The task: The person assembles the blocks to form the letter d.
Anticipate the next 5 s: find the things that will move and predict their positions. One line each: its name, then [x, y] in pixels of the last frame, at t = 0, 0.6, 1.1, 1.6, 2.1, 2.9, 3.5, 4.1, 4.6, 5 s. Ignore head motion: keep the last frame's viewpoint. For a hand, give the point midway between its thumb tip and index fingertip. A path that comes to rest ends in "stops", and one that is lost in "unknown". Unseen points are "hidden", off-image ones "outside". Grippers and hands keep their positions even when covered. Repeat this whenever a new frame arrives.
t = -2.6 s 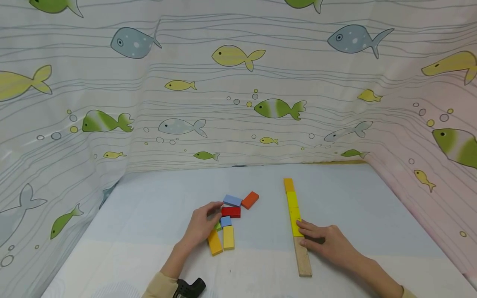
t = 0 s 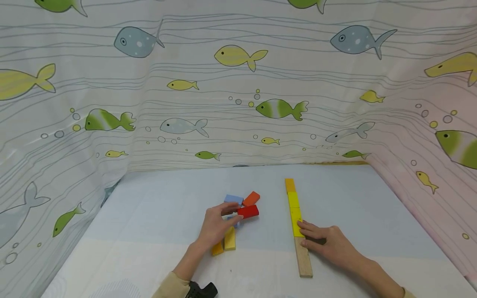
red rectangular block: [248, 212] [272, 212] [277, 212] [278, 210] stops
left hand: [236, 212] [260, 210] [267, 210] [268, 208] [270, 208] [269, 208] [268, 207] [265, 207] [235, 202] [228, 199]

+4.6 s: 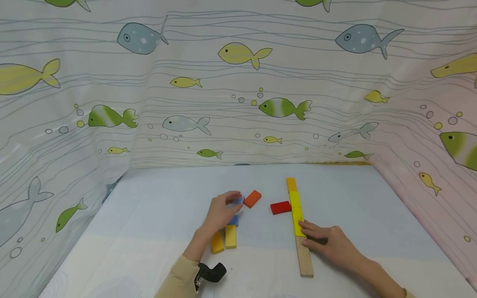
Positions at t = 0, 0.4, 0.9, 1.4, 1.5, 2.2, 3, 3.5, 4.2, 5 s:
long light blue block: [238, 200] [238, 200] [235, 199] [234, 200] [234, 200] [235, 199] [252, 204] [259, 213] [262, 203] [264, 213]
left hand: [237, 200] [230, 197] [226, 198] [226, 199] [226, 199] [227, 198] [244, 205] [251, 213] [255, 205] [256, 216]

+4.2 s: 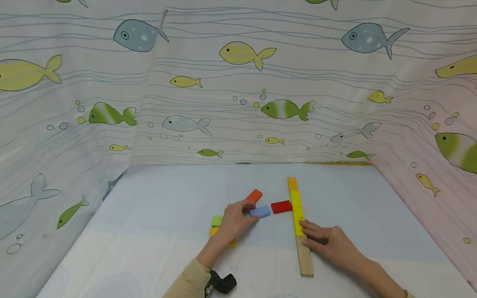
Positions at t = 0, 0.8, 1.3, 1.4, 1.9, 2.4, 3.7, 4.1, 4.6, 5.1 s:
long light blue block: [260, 212] [261, 222] stops
red-orange rectangular block: [254, 197] [254, 197] [254, 197] [254, 197] [254, 197] [254, 197] [253, 202] [253, 202] [254, 203] [249, 210]
left hand: [253, 213] [253, 224] [256, 222] [256, 222] [256, 222] [256, 222] [249, 203] [248, 204] [248, 205] [244, 213]
right hand: [297, 236] [297, 251] [298, 247] unknown

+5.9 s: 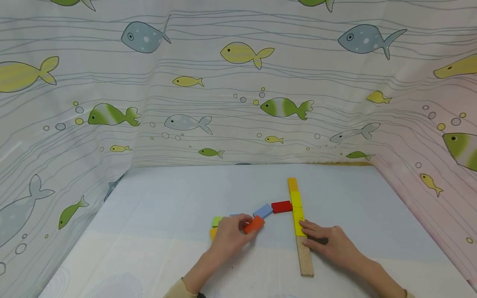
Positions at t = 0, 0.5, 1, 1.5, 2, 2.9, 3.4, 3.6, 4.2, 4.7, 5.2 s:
left hand: [250, 228] [250, 233] [250, 236] [248, 236] [249, 238] [250, 237] [239, 234] [229, 236] [213, 241] stops

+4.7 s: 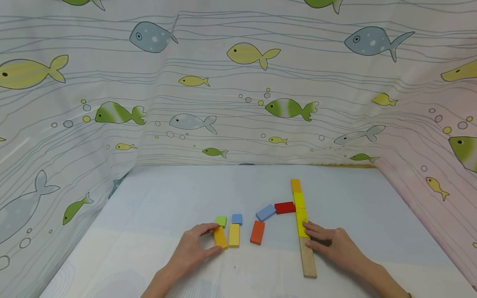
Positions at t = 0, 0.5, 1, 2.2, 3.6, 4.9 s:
amber yellow rectangular block: [220, 238] [220, 238] [227, 240] [259, 261] stops
left hand: [216, 240] [216, 240] [224, 243] [257, 263] [255, 259] [232, 236]

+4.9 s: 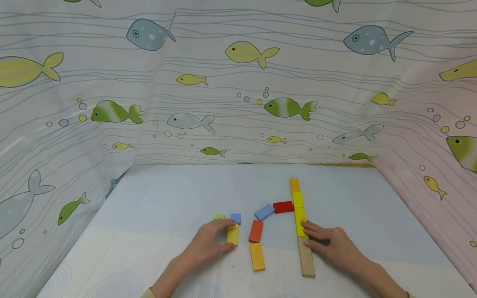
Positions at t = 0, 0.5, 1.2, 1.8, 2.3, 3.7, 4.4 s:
pale yellow rectangular block: [233, 235] [232, 235] [232, 242] [232, 246] [234, 251] [274, 269] [279, 276]
left hand: [231, 236] [231, 238] [229, 245] [228, 246] [226, 249] [267, 268] [272, 275]

